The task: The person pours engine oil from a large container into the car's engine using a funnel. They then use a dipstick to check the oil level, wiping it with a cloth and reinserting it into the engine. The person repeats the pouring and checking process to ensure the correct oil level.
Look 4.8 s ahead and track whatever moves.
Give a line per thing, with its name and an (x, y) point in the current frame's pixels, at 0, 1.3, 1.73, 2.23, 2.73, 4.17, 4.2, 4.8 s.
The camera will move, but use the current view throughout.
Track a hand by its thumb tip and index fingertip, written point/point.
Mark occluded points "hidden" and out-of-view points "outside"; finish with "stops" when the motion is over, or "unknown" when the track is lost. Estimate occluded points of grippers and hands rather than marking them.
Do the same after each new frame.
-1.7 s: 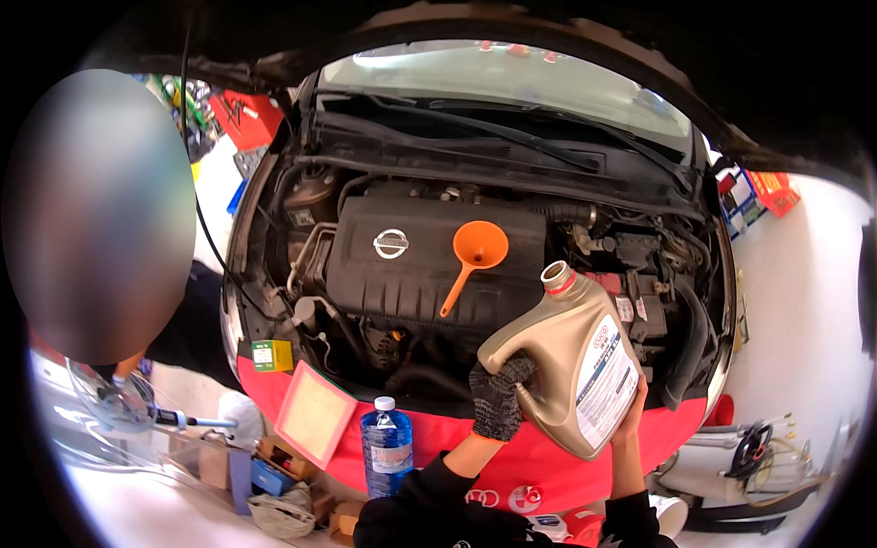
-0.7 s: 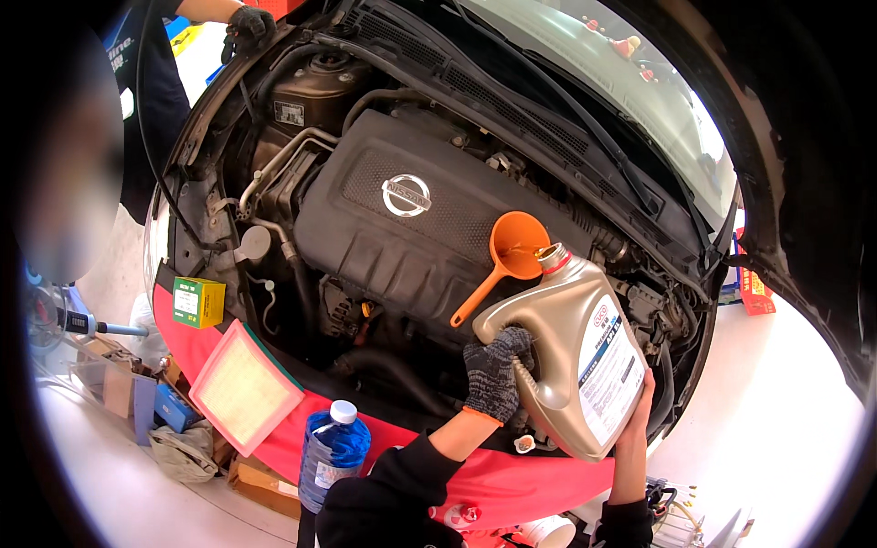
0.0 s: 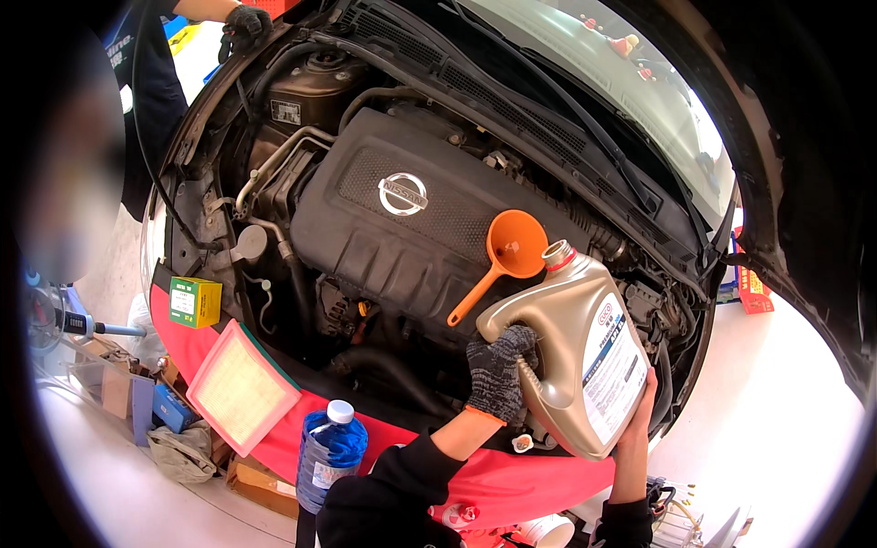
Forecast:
gold engine oil jug: (575, 353) (573, 349) (571, 349) (577, 351) (575, 351) (576, 347) (576, 346) (571, 324)
left hand: (525, 333)/(527, 333) (520, 329)/(523, 333) (524, 326)/(524, 333) (524, 328)/(525, 330) (523, 328)/(525, 330) (526, 329)/(525, 326) (526, 328)/(526, 325) (524, 314)/(524, 298)

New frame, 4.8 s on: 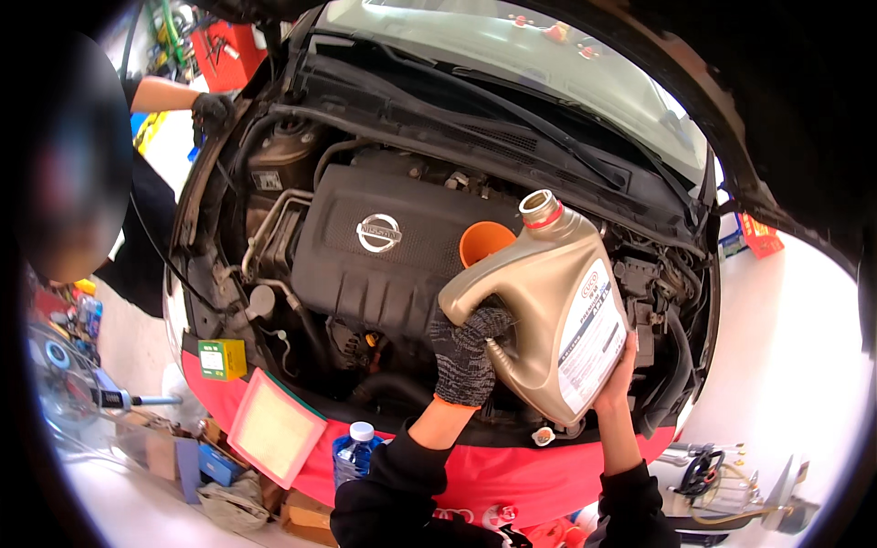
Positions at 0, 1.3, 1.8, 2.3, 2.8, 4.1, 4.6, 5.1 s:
gold engine oil jug: (551, 312) (506, 207) (516, 529) outside outside (451, 541) (455, 526) (443, 529)
red oil jug cap: (506, 514) hidden hidden hidden hidden (514, 490) outside (135, 534)
left hand: (493, 313)/(491, 299) (414, 63)/(442, 53) outside outside outside outside outside/(484, 541) outside/(493, 540)
right hand: (633, 333)/(601, 316) (550, 509)/(543, 502) outside/(508, 547) outside outside (505, 500)/(523, 483) outside outside/(124, 530)

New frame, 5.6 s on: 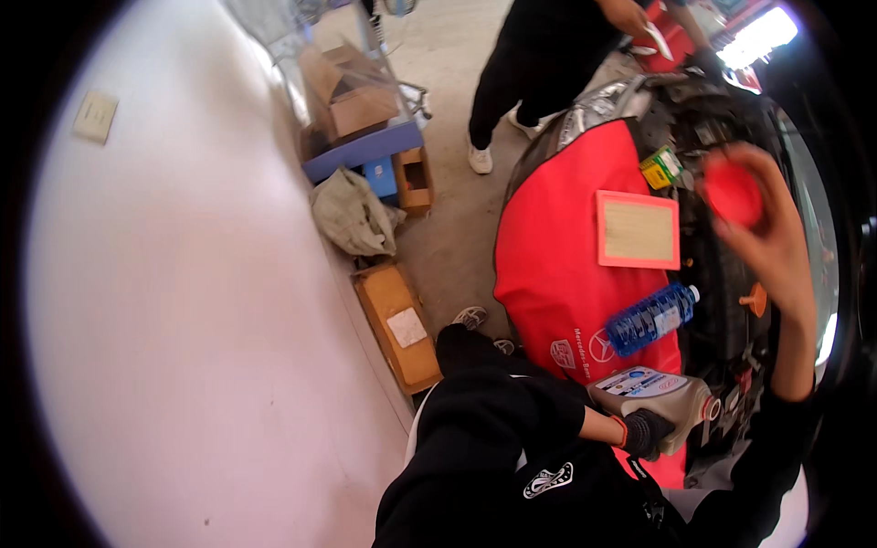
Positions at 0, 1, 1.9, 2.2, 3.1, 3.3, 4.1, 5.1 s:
gold engine oil jug: (652, 401) (661, 401) (655, 404) (653, 407) (656, 404) (660, 411) (432, 235) (429, 245)
red oil jug cap: (733, 192) (711, 408) (718, 406) (721, 405) (713, 411) (720, 424) (434, 209) (425, 230)
left hand: (650, 460)/(662, 434) (627, 460)/(641, 437) (632, 457)/(641, 437) (636, 464)/(642, 442) (645, 460)/(644, 442) (637, 470)/(644, 450) (449, 259)/(435, 260) (430, 306)/(424, 305)
right hand: (722, 223)/(728, 150) (702, 409)/(705, 406) (705, 396)/(709, 400) (701, 409)/(713, 404) (717, 413)/(719, 412) (669, 454)/(666, 448) (562, 474)/(557, 477) (681, 414)/(679, 419)

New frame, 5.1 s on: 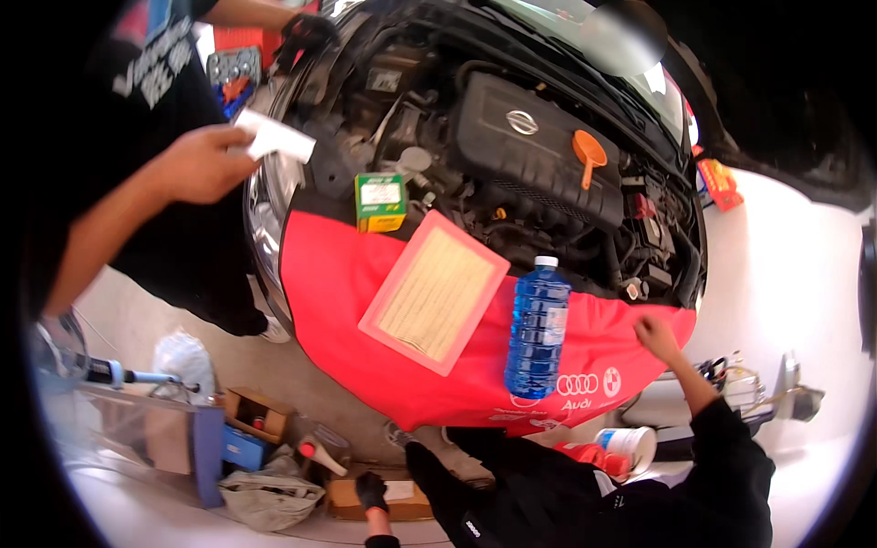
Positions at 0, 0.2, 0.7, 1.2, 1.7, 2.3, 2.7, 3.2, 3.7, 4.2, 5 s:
yellow-handled oil dipstick: (500, 214) (500, 214) (498, 205) (550, 190) (554, 190) (624, 220) (603, 247) (574, 303) (575, 310) (559, 272) (561, 254)
left hand: (381, 479)/(378, 482) (383, 509)/(383, 510) outside (400, 508)/(396, 512) (375, 474)/(370, 474) (364, 451)/(357, 451) (368, 424)/(365, 424) (477, 393)/(471, 384) (522, 385)/(521, 368) (503, 353)/(505, 333) (511, 352)/(515, 334)
right hand: (633, 322)/(636, 325) (534, 238)/(535, 234) (495, 206)/(495, 208) (556, 182)/(552, 189) (594, 173)/(589, 181) (717, 245)/(706, 245) (748, 299)/(743, 297) (743, 278)/(737, 279) (745, 273)/(738, 274) (746, 286)/(739, 287) (748, 291)/(740, 291)

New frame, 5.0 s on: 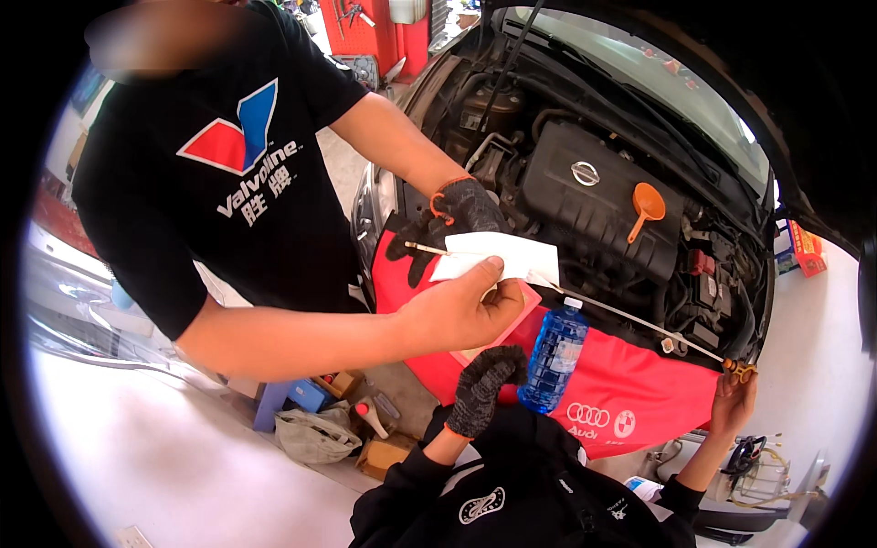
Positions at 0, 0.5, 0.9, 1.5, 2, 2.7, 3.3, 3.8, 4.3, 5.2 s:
yellow-handled oil dipstick: (586, 301) (630, 328) (645, 321) (628, 280) (625, 304) (627, 313) (612, 334) (593, 341) (592, 339) (605, 279)
left hand: (507, 365)/(517, 355) (588, 325)/(584, 312) (599, 313)/(598, 304) (574, 269)/(581, 257) (495, 362)/(493, 358) (448, 380)/(451, 374) (572, 375)/(582, 360) (569, 386)/(580, 372) (592, 359)/(602, 359) (521, 392)/(524, 388)
right hand: (756, 376)/(746, 374) (762, 374)/(749, 384) (774, 360)/(761, 363) (773, 333)/(762, 340) (770, 335)/(756, 349) (758, 379)/(744, 398) (736, 395)/(726, 412) (734, 386)/(724, 404) (727, 386)/(718, 403) (628, 382)/(625, 383)

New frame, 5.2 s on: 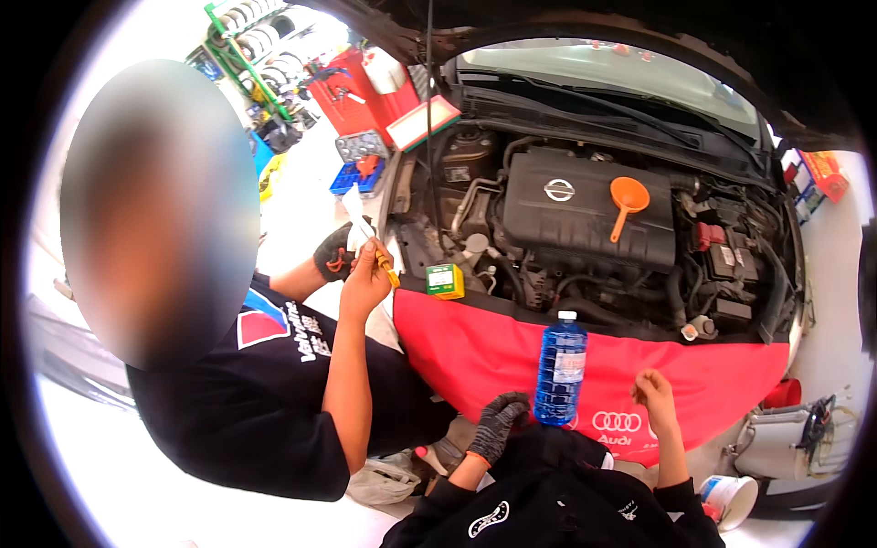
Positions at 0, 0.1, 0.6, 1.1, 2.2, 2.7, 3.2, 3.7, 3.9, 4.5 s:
left hand: (526, 405)/(529, 402) (527, 412)/(532, 407) (523, 434)/(525, 424) (523, 435)/(526, 425) (515, 468)/(518, 458) (540, 471)/(541, 462) (548, 463)/(548, 453) (561, 457)/(562, 448) (565, 456)/(567, 446) (566, 456)/(569, 446)
right hand: (641, 378)/(638, 380) (626, 401)/(623, 404) (605, 471)/(606, 475) (616, 449)/(615, 449) (615, 487)/(612, 488) (641, 477)/(637, 478) stops

